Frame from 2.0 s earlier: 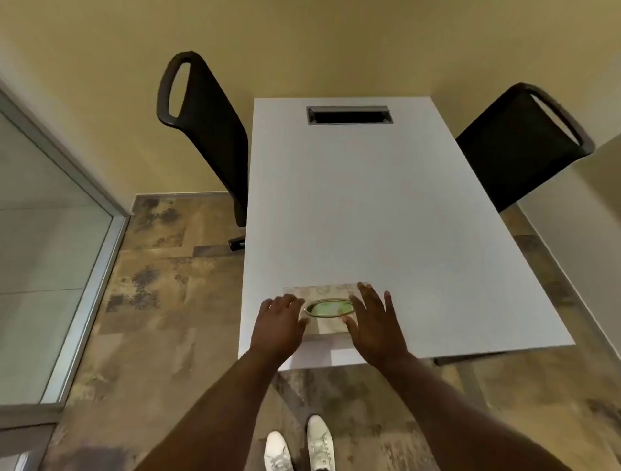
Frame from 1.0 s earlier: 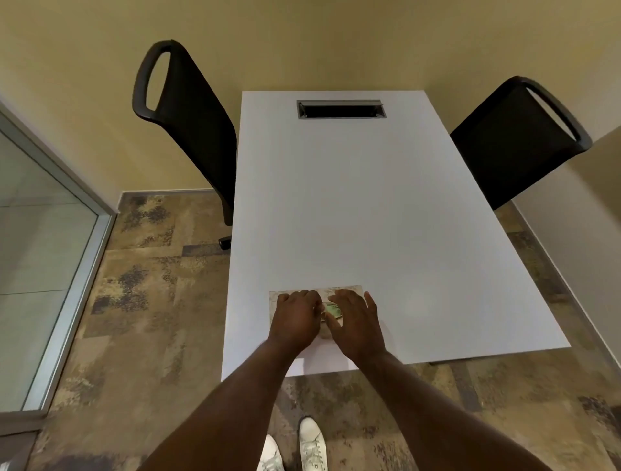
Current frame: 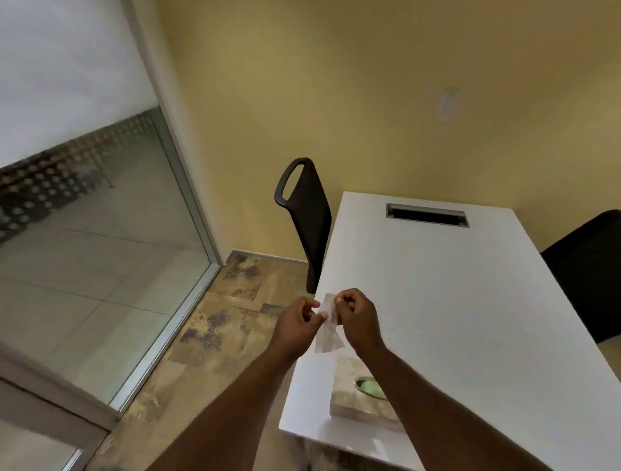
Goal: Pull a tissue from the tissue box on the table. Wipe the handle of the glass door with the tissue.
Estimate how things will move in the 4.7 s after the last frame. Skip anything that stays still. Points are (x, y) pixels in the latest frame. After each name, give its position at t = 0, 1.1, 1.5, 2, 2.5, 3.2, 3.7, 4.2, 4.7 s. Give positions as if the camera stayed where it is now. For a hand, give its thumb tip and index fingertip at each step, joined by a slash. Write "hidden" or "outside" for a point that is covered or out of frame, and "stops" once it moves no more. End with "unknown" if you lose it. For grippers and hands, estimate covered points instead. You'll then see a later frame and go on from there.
white paper tissue: (329, 324) outside outside outside outside outside outside outside outside
left hand: (324, 310)/(320, 310) outside outside outside outside outside outside outside outside
right hand: (341, 301)/(336, 303) outside outside outside outside outside outside outside outside

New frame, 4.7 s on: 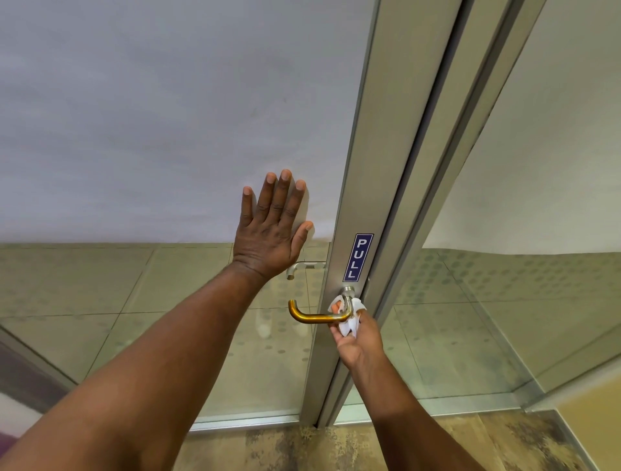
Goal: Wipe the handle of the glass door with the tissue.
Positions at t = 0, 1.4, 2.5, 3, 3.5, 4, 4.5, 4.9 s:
white paper tissue: (348, 315) (347, 306) (286, 313) (286, 300) (315, 297) (360, 304) (349, 309) (346, 314)
right hand: (353, 306)/(348, 305) (352, 326)/(344, 304) (291, 318)/(291, 317) (286, 296)/(293, 301) (324, 286)/(323, 287) (361, 308)/(367, 302) (348, 312)/(350, 310) (344, 322)/(344, 310)

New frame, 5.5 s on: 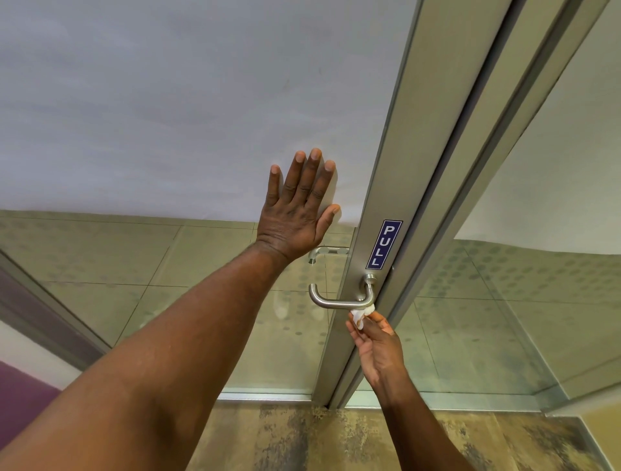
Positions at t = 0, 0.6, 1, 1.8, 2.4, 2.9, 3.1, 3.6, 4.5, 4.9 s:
white paper tissue: (361, 314) (310, 303) (299, 286) (354, 307) (367, 302) (377, 305) (376, 300) (366, 304) (369, 315) (377, 314)
left hand: (333, 202)/(320, 158) (334, 202)/(321, 157) (333, 202)/(321, 158) (333, 206)/(321, 158) (350, 290)/(357, 300) (352, 303)/(352, 300) (364, 304)/(366, 296) (350, 301)/(358, 296) (360, 303)/(358, 297) (338, 278)/(345, 269)
right hand: (357, 321)/(361, 311) (306, 307)/(311, 300) (294, 289)/(292, 282) (354, 303)/(355, 299) (379, 297)/(366, 296) (382, 308)/(388, 298) (376, 310)/(377, 301) (370, 319)/(371, 316) (370, 321)/(374, 302) (381, 315)/(388, 313)

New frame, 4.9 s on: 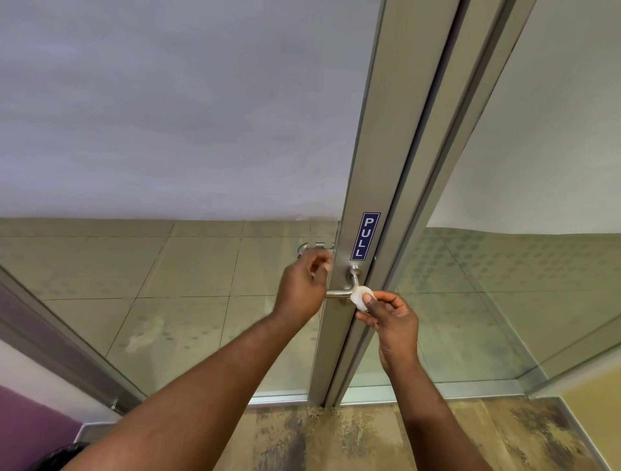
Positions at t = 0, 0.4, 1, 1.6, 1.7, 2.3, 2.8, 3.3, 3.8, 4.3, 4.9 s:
white paper tissue: (362, 298) (361, 276) (359, 282) (356, 284) (361, 282) (358, 269) (345, 284) (348, 287) (357, 285) (320, 292) (294, 273)
left hand: (325, 266)/(330, 258) (286, 196)/(271, 153) (287, 184)/(269, 145) stops
right hand: (365, 298)/(372, 297) (363, 282)/(364, 274) (366, 286)/(365, 282) (360, 291)/(359, 287) (362, 286)/(363, 283) (359, 273)/(362, 266) (347, 290)/(344, 286) (351, 295)/(349, 289) (353, 297)/(360, 281) (319, 300)/(322, 286) (293, 274)/(295, 271)

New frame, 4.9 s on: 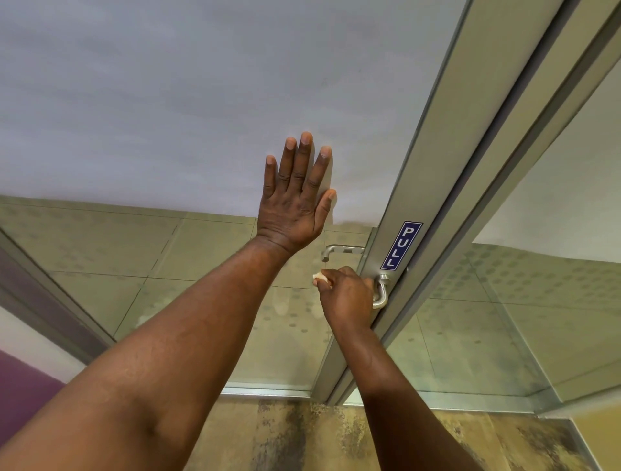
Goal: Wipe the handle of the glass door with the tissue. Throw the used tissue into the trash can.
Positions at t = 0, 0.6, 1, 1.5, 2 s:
white paper tissue: (319, 279) (361, 262) (362, 256) (197, 294) outside
left hand: (328, 187)/(316, 144) (318, 199)/(318, 145) (324, 261)/(321, 230) (185, 307)/(185, 293) outside
right hand: (318, 279)/(320, 276) (368, 273)/(371, 256) (374, 262)/(375, 252) (236, 288)/(208, 276) outside

